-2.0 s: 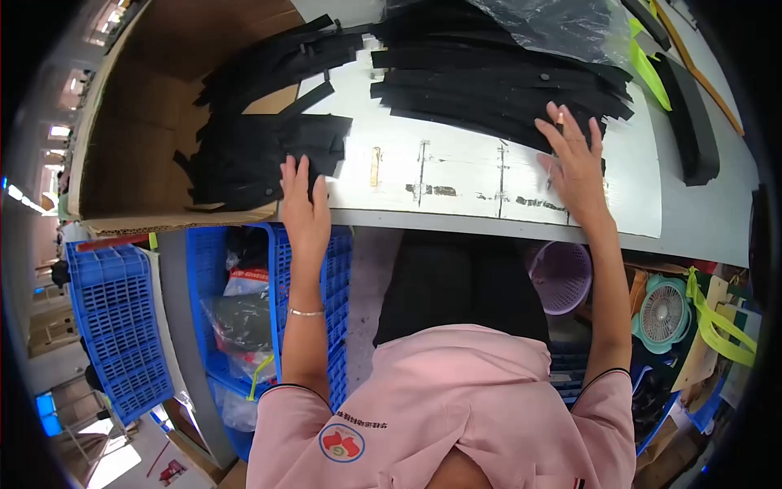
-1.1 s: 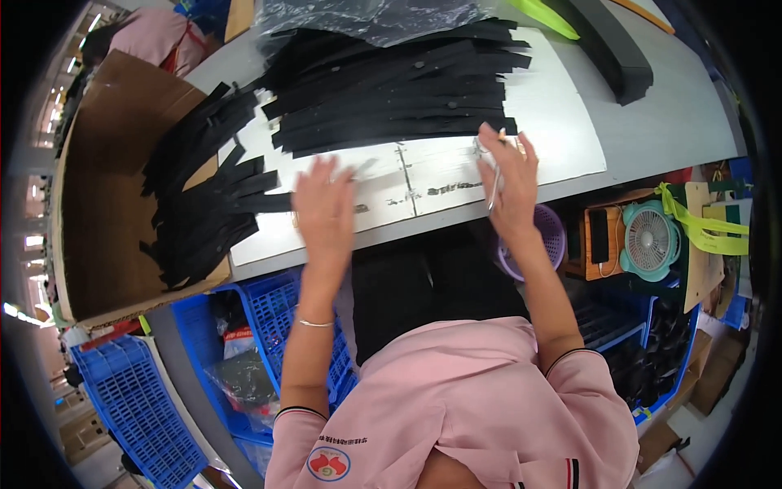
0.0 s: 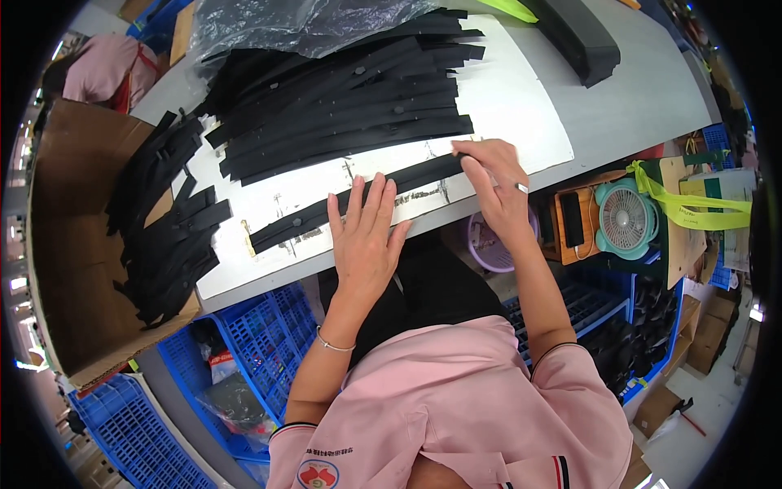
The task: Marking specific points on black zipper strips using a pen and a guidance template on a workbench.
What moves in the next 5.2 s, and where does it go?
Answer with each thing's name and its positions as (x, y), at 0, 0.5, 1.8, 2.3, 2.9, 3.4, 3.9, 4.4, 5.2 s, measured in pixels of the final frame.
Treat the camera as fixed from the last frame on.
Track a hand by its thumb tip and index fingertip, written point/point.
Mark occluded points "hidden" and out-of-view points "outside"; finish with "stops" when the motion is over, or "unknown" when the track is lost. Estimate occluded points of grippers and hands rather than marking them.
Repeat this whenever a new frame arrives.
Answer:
silver marking pen: (496, 175) (467, 151) (468, 151) (392, 164) (391, 175) (401, 170) (402, 167) (405, 166) (310, 183)
right hand: (465, 161)/(460, 146) (441, 150)/(440, 152) (433, 155)/(430, 167) (364, 173)/(370, 176) (366, 185)/(373, 191) (373, 176)/(375, 190) (374, 174)/(373, 189) (377, 172)/(376, 185) (287, 197)/(295, 201)

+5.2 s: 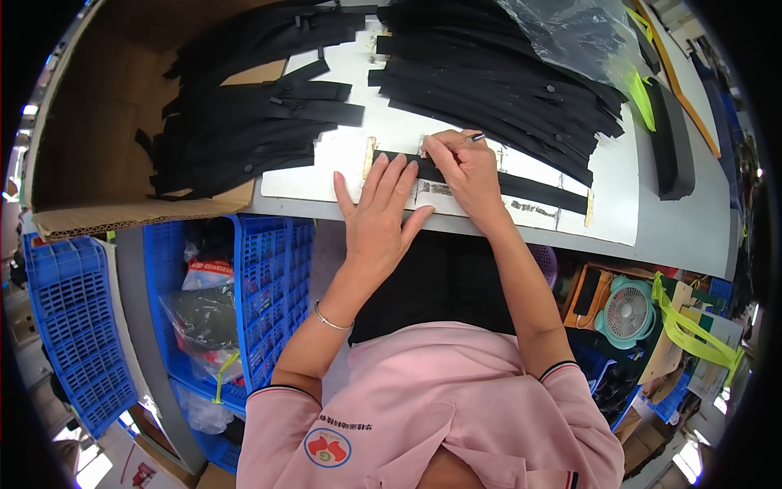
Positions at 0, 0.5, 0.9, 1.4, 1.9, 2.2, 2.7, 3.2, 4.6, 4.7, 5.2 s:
silver marking pen: (456, 144) (457, 152) (446, 159) (520, 236) (532, 178) (550, 249) (530, 237) (563, 240) (576, 208) (576, 207) (591, 212)
black zipper strip: (487, 178) (485, 180) (487, 179) (488, 174) (500, 124) (500, 132) stops
black zipper strip: hidden hidden hidden hidden (269, 103) (275, 93) (448, 182) (489, 183) stops
left hand: (427, 209)/(411, 167) (427, 210)/(411, 168) (425, 210)/(407, 168) (371, 168)/(367, 131) (330, 112)/(329, 100) (344, 99)/(347, 92) (525, 197)/(534, 179) (534, 201)/(541, 182) (538, 204)/(544, 193) (538, 205)/(544, 192) (524, 209)/(529, 175)
right hand: (427, 144)/(427, 151) (424, 154)/(426, 157) (416, 164)/(419, 170) (502, 215)/(507, 190) (522, 166)/(524, 135) (538, 231)/(552, 205) (522, 226)/(540, 205) (558, 225)/(576, 211) (561, 197)/(555, 202) (558, 198)/(553, 204) (571, 201)/(562, 207)

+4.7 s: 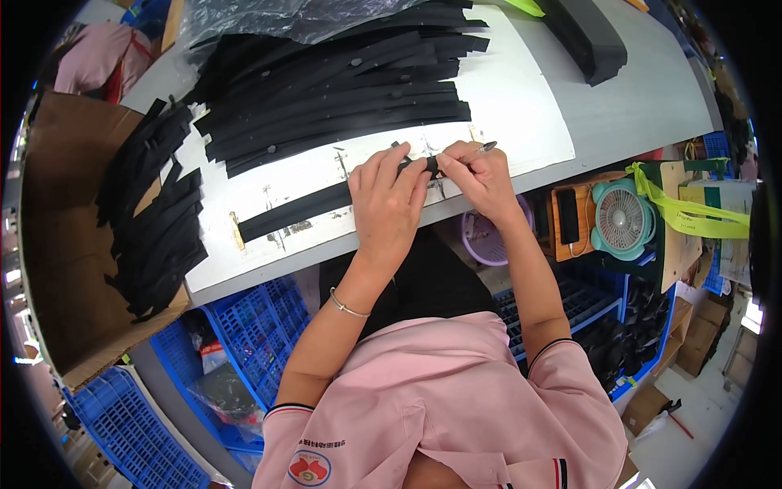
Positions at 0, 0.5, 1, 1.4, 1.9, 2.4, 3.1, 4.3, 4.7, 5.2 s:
silver marking pen: (468, 156) (491, 152) (479, 143) (302, 182) (300, 184) (299, 192) (389, 155) (449, 143) (441, 114) (435, 133)
black zipper strip: (351, 193) (363, 189) (362, 185) (366, 183) (366, 185) (365, 184) (368, 184) (357, 163) (350, 140) (344, 149)
black zipper strip: hidden hidden hidden hidden hidden hidden hidden hidden (148, 215) (231, 231)
left hand: (422, 178)/(419, 163) (402, 193)/(383, 160) (300, 241)/(272, 216) (303, 238)/(274, 214) (306, 238)/(274, 216) (305, 237)/(276, 215) (299, 242)/(273, 218) (299, 223)/(271, 195) (200, 196)/(192, 172) (286, 195)/(285, 177)
right hand: (439, 160)/(441, 167) (460, 152)/(455, 163) (447, 140)/(440, 148) (278, 196)/(286, 199) (278, 194)/(288, 196) (282, 209)/(292, 208) (358, 160)/(364, 169) (427, 146)/(420, 151) (415, 113)/(408, 123) (406, 129)/(396, 112)

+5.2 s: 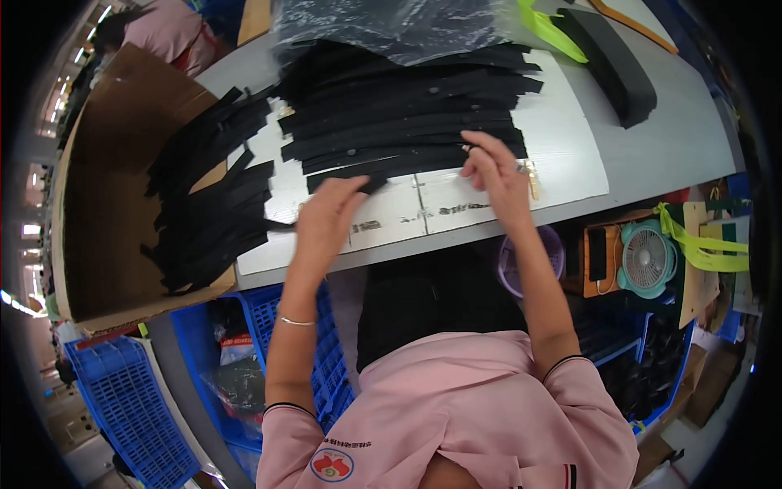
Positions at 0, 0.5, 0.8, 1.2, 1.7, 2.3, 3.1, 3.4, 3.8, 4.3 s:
silver marking pen: (496, 160) (514, 227) (526, 221) (527, 212) (383, 186) (382, 195) (456, 170) (454, 173) (449, 177) (441, 183)
black zipper strip: (299, 220) (411, 197) (420, 197) stops
left hand: (357, 196)/(359, 180) (423, 213)/(424, 192) (376, 235)/(363, 206) (365, 242)/(339, 214) (373, 240)/(343, 215) (375, 241)/(344, 217) (367, 243)/(342, 216) (408, 235)/(391, 204) (421, 227)/(412, 203) (416, 226)/(411, 202)
right hand: (472, 153)/(464, 138) (500, 213)/(505, 190) (516, 208)/(522, 186) (515, 194)/(512, 175) (360, 196)/(358, 194) (357, 206)/(360, 204) (428, 175)/(428, 180) (427, 176)/(429, 181) (426, 179)/(427, 184) (425, 193)/(427, 197)

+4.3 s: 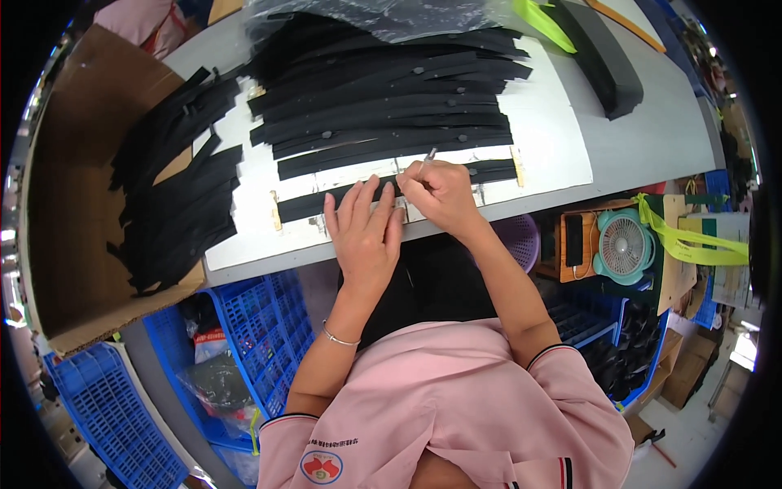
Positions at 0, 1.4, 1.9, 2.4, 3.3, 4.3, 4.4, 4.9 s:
silver marking pen: (423, 167) (501, 159) (499, 160) (522, 159) (508, 160) stops
black zipper strip: (397, 186) (405, 186) (403, 185) (389, 130) (374, 155) stops
left hand: (396, 213)/(390, 188) (464, 182)/(463, 172) (464, 181)/(462, 156) (455, 130)/(431, 78) (238, 189)/(217, 173) (212, 217)/(199, 205) (222, 226)/(208, 212) (222, 233)/(206, 214)
right hand: (406, 178)/(408, 182) (479, 158)/(476, 166) (482, 165)/(480, 173) (497, 154)/(488, 161) (489, 150)/(479, 136) stops

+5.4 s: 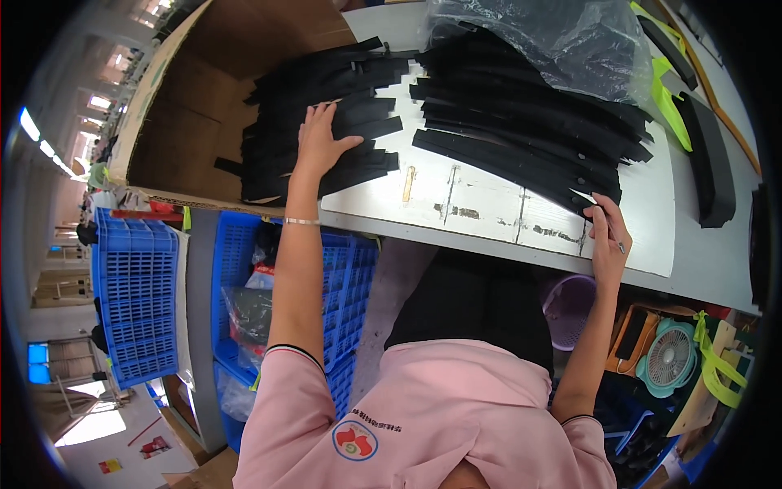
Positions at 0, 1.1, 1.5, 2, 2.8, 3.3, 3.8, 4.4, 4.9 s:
silver marking pen: (605, 225) (602, 217) (606, 219) (605, 218) (593, 219) (580, 212) (582, 213) (573, 180) (582, 240)
black zipper strip: (511, 170) (511, 170) (511, 170) (511, 170) (511, 170) (516, 169) (517, 167) (522, 146) (521, 160)
bunch of black zipper strips: (318, 126) (315, 126) (316, 126) (305, 125) (291, 59) (311, 146) (309, 153) (315, 159) (323, 150)
black zipper strip: hidden hidden hidden hidden hidden hidden hidden (302, 144) (321, 148)
left hand: (356, 140)/(329, 103) (332, 145)/(326, 121) (326, 148)/(322, 118) (315, 139)/(316, 112) (285, 30)/(278, 42) (263, 139)/(267, 151) (251, 149)/(234, 174) (344, 137)/(334, 128) (358, 157)/(356, 152)
right hand: (596, 210)/(593, 196) (597, 207)/(593, 193) (598, 208)/(594, 194) (597, 206)/(593, 192) (589, 205)/(587, 191) (565, 196)/(570, 185) (570, 200)/(573, 187) (561, 173)/(567, 156) (574, 225)/(580, 209)

